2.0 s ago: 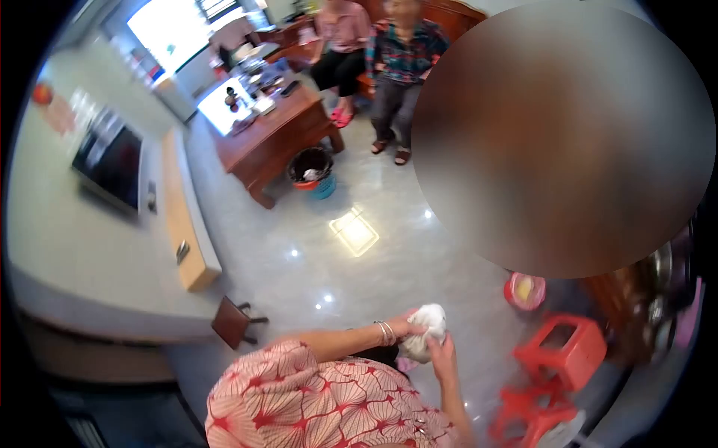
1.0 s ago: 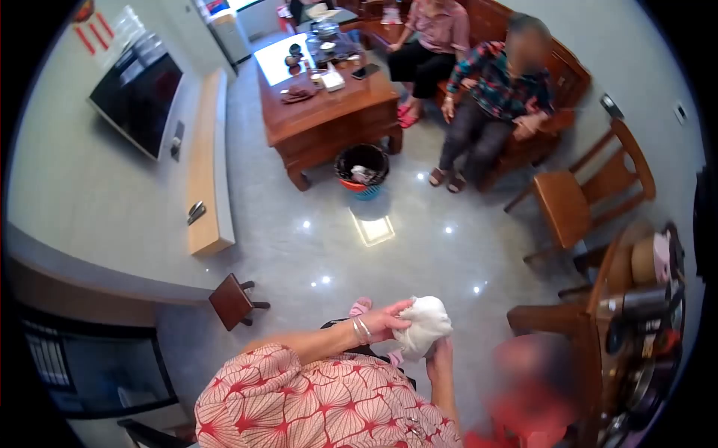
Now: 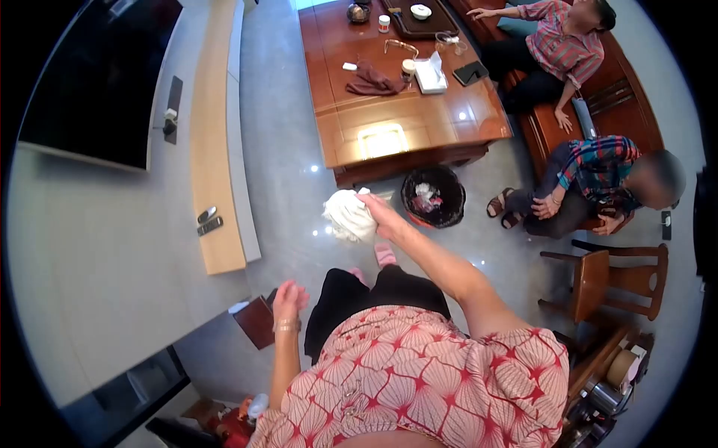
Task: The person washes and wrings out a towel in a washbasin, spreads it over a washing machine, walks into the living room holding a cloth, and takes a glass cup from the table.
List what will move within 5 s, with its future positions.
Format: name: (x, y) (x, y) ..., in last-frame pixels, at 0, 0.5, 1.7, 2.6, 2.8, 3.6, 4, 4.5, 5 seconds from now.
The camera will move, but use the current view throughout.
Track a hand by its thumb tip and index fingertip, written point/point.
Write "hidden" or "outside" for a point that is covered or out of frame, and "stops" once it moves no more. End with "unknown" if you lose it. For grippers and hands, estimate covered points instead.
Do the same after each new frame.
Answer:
white cloth: (349, 215) (360, 142) (362, 165) stops
left hand: (295, 286)/(293, 280) (224, 195)/(228, 196) (228, 24)/(229, 26) outside outside outside outside outside outside
right hand: (357, 195)/(350, 196) (338, 145)/(351, 128) (275, 9)/(277, 11) outside outside outside outside outside outside

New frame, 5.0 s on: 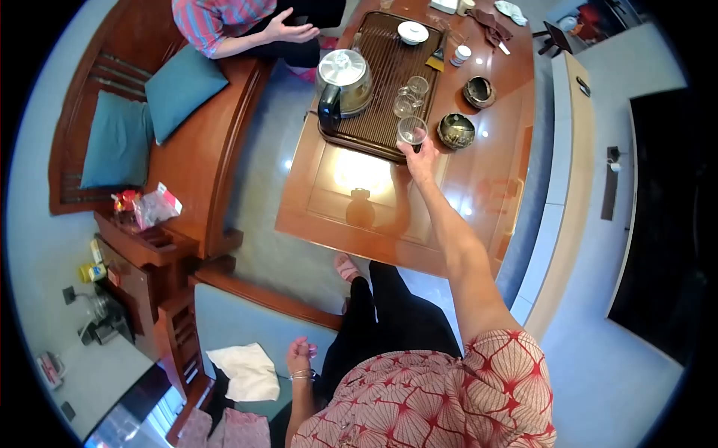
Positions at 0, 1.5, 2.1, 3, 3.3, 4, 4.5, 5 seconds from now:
left hand: (304, 342)/(305, 339) (310, 273)/(311, 269) (306, 263)/(307, 259) (297, 232)/(299, 230) (310, 221)/(313, 220) (304, 211)/(308, 210) (310, 214)/(313, 213) (309, 217)/(312, 216)
right hand: (399, 146)/(416, 132) (402, 143)/(427, 124) (409, 163)/(428, 146) (415, 238)/(419, 233) (426, 247)/(430, 244) (417, 246)/(420, 242) (410, 256)/(412, 254) (408, 253)/(410, 249)

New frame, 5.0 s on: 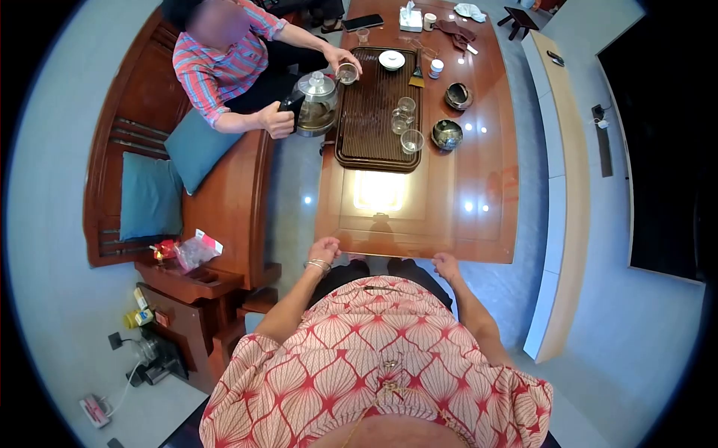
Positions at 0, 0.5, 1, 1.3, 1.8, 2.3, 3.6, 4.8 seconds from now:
left hand: (335, 243)/(338, 243) (338, 241)/(340, 241) (335, 243)/(337, 242) (335, 246)/(338, 245) (338, 251)/(339, 249) (327, 262)/(327, 256) (341, 260)/(341, 256) (321, 73)/(312, 64)
right hand: (432, 261)/(434, 257) (432, 262)/(433, 260) (431, 261)/(433, 258) (432, 256)/(433, 255) (390, 162)/(403, 134) (390, 147)/(400, 127) (394, 139)/(402, 120) (426, 223)/(430, 209)

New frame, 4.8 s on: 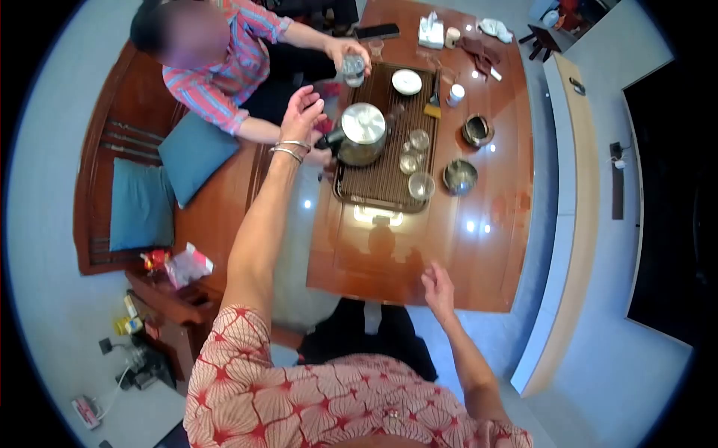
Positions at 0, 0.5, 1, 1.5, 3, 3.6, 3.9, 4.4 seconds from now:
clear drinking cup: (352, 69) (344, 77) (330, 71) (362, 125) hidden hidden outside outside
left hand: (322, 101)/(313, 88) (326, 73)/(343, 75) (317, 70)/(333, 65) (331, 122)/(364, 110) unknown
right hand: (427, 276)/(432, 261) (419, 282)/(422, 273) (402, 286)/(404, 276) (402, 287)/(403, 278) (434, 302)/(431, 294) (432, 304)/(430, 297) stops

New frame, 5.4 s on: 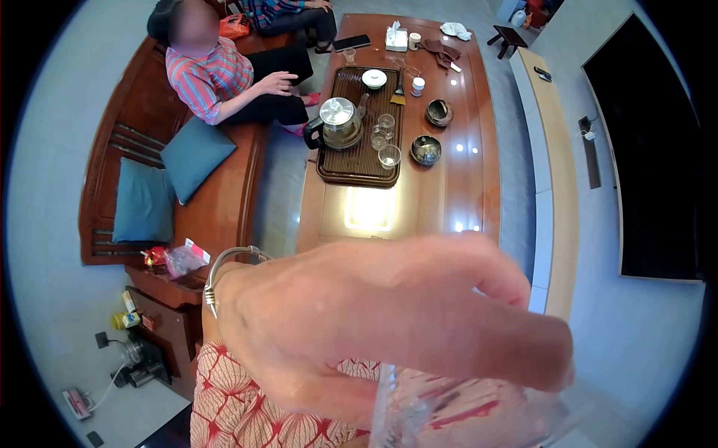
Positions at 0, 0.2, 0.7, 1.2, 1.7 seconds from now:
clear drinking cup: (466, 409) (461, 418) (438, 415) (374, 252) (371, 249)
left hand: (426, 396)/(520, 347) (409, 408)/(522, 356) (399, 424)/(493, 358) (364, 314)/(387, 195) (349, 275)/(369, 221)

